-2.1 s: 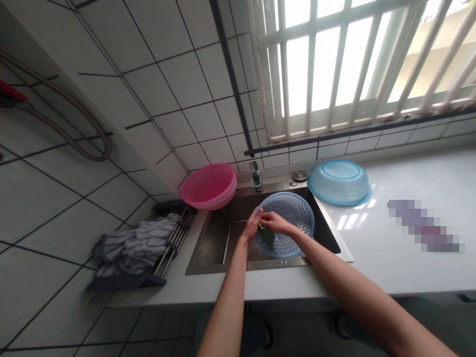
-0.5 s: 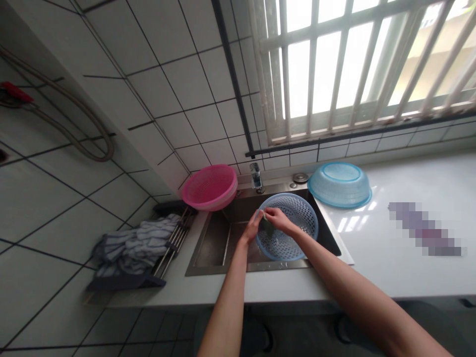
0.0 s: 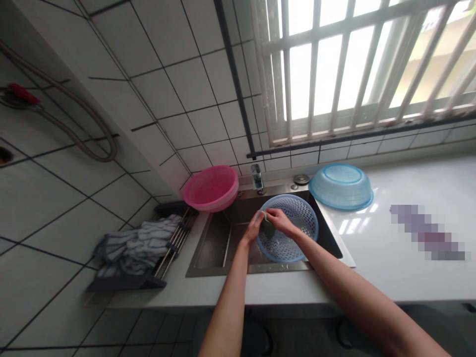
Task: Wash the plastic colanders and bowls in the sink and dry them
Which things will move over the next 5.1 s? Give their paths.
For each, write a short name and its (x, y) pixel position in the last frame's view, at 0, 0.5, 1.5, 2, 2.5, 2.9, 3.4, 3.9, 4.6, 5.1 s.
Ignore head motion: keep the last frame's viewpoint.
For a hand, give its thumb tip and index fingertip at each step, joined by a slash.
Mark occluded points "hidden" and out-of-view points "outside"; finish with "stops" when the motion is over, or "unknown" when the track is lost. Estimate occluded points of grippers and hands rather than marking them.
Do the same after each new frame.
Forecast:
green dishcloth: (268, 228) (267, 238) (266, 226) (270, 219) (272, 214) (268, 235) (266, 233) (265, 221) (265, 236) (273, 210)
right hand: (264, 213)/(265, 219) (260, 222)/(261, 226) (262, 218)/(263, 222) (268, 208)/(268, 214) (274, 204)/(273, 207) (263, 221)/(261, 223) (260, 222)/(259, 224) (264, 217)/(264, 220) (260, 231)/(263, 234) (275, 201)/(273, 203)

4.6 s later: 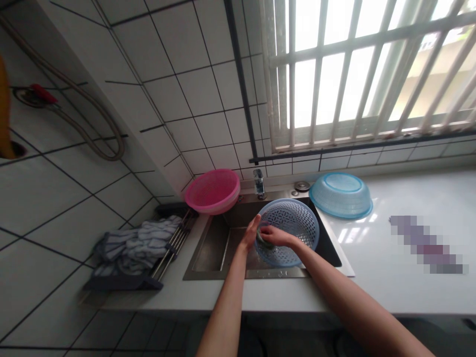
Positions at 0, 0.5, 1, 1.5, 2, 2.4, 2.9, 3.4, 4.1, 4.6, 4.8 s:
green dishcloth: (265, 241) (274, 214) (272, 219) (265, 238) (265, 243) (271, 219) (272, 218) (272, 219) (270, 228) (272, 220) (265, 229)
left hand: (259, 215)/(267, 214) (261, 216)/(268, 212) (263, 218)/(270, 216) (263, 218)/(269, 217) (260, 216)/(267, 215) (262, 216)/(270, 214) (263, 217)/(271, 215) (263, 217)/(272, 216) (267, 221)/(268, 216) (265, 218)/(270, 213) (262, 217)/(269, 215)
right hand: (260, 235)/(262, 238) (277, 206)/(274, 208) (273, 209)/(272, 212) (261, 224)/(260, 227) (257, 236)/(259, 238) (271, 213)/(271, 217) (275, 209)/(274, 213) (274, 209)/(275, 213) (266, 221)/(266, 224) (274, 209)/(273, 214) (262, 226)/(261, 229)

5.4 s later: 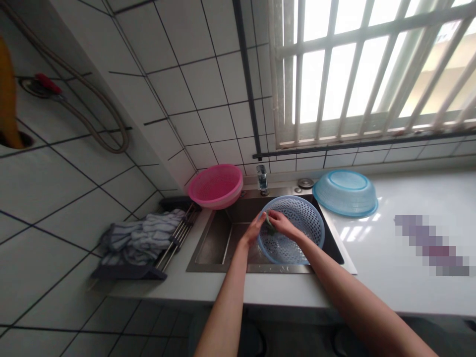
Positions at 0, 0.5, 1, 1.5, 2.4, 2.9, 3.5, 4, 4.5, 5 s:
green dishcloth: (269, 224) (276, 216) (275, 216) (272, 219) (275, 222) (274, 216) (271, 217) (267, 226) (267, 221) (267, 222)
right hand: (266, 218)/(266, 222) (277, 205)/(276, 209) (277, 205)/(276, 209) (273, 210)/(272, 214) (273, 210)/(273, 215) (276, 206)/(276, 209) (272, 208)/(271, 212) (266, 217)/(265, 221) (268, 212)/(270, 217) (268, 212)/(271, 217)

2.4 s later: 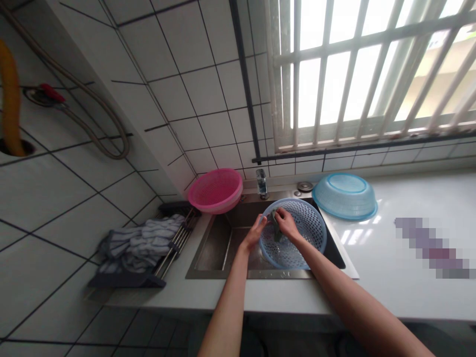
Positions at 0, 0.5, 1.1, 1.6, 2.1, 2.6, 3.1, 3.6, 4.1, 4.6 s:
light blue perforated plastic colander: (293, 233) (292, 234) (290, 234) (289, 234) (290, 234) (289, 235) (285, 223) (292, 233) stops
green dishcloth: (276, 226) (275, 220) (272, 221) (268, 231) (268, 226) (268, 226) (266, 239) (269, 226) (272, 219) (272, 219)
right hand: (274, 214)/(274, 219) (277, 210)/(276, 213) (273, 212)/(272, 216) (266, 222)/(266, 225) (269, 216)/(270, 221) (269, 216)/(271, 221) (261, 228)/(261, 230) (266, 221)/(267, 225) (274, 210)/(274, 215) (275, 211)/(275, 215)

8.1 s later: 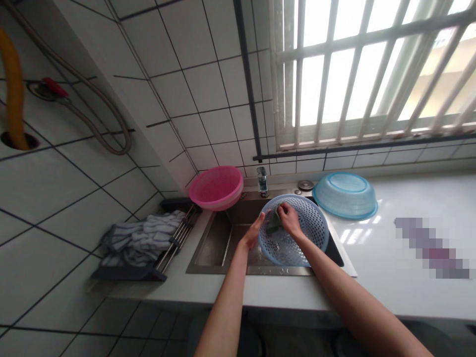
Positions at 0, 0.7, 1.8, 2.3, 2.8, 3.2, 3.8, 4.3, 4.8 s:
light blue perforated plastic colander: (293, 230) (293, 231) (291, 231) (290, 231) (287, 231) (282, 227) (284, 232) (286, 232) (275, 237)
green dishcloth: (273, 219) (272, 224) (273, 217) (276, 219) (269, 238) (282, 237) (280, 224) (277, 223) (277, 217)
left hand: (264, 213)/(274, 211) (265, 213)/(276, 213) (264, 212)/(271, 211) (267, 215)/(271, 211) (265, 213)/(269, 210) (259, 210)/(263, 209) (264, 212)/(268, 209) (264, 212)/(269, 210) (272, 222)/(267, 211)
right hand: (279, 208)/(278, 212) (273, 212)/(274, 217) (276, 207)/(276, 211) (279, 210)/(276, 213) (266, 230)/(265, 233) (282, 231)/(282, 232) (286, 221)/(283, 221) (278, 224)/(274, 223) (275, 207)/(276, 216)

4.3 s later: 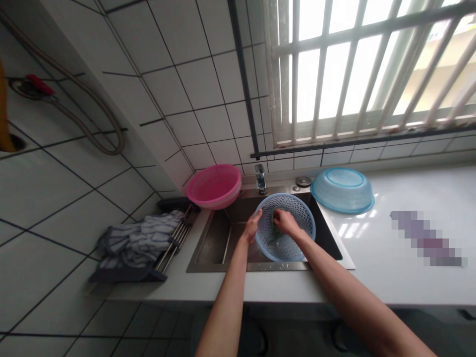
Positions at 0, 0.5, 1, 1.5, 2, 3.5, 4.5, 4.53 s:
light blue perforated plastic colander: (285, 228) (274, 234) (275, 229) (285, 232) (271, 227) (270, 228) stops
green dishcloth: (276, 220) (276, 214) (284, 210) (298, 198) (315, 202) (263, 216) (267, 215) (269, 213)
left hand: (262, 209)/(267, 207) (271, 220)/(266, 209) (252, 206)/(252, 205) (264, 214)/(261, 220) (259, 211)/(259, 219) (256, 208)/(258, 219) stops
right hand: (277, 221)/(273, 220) (274, 205)/(275, 213) (284, 213)/(282, 217) (296, 200)/(296, 203) (311, 194)/(309, 199) (263, 222)/(260, 219) (270, 214)/(267, 212) (272, 212)/(269, 210)

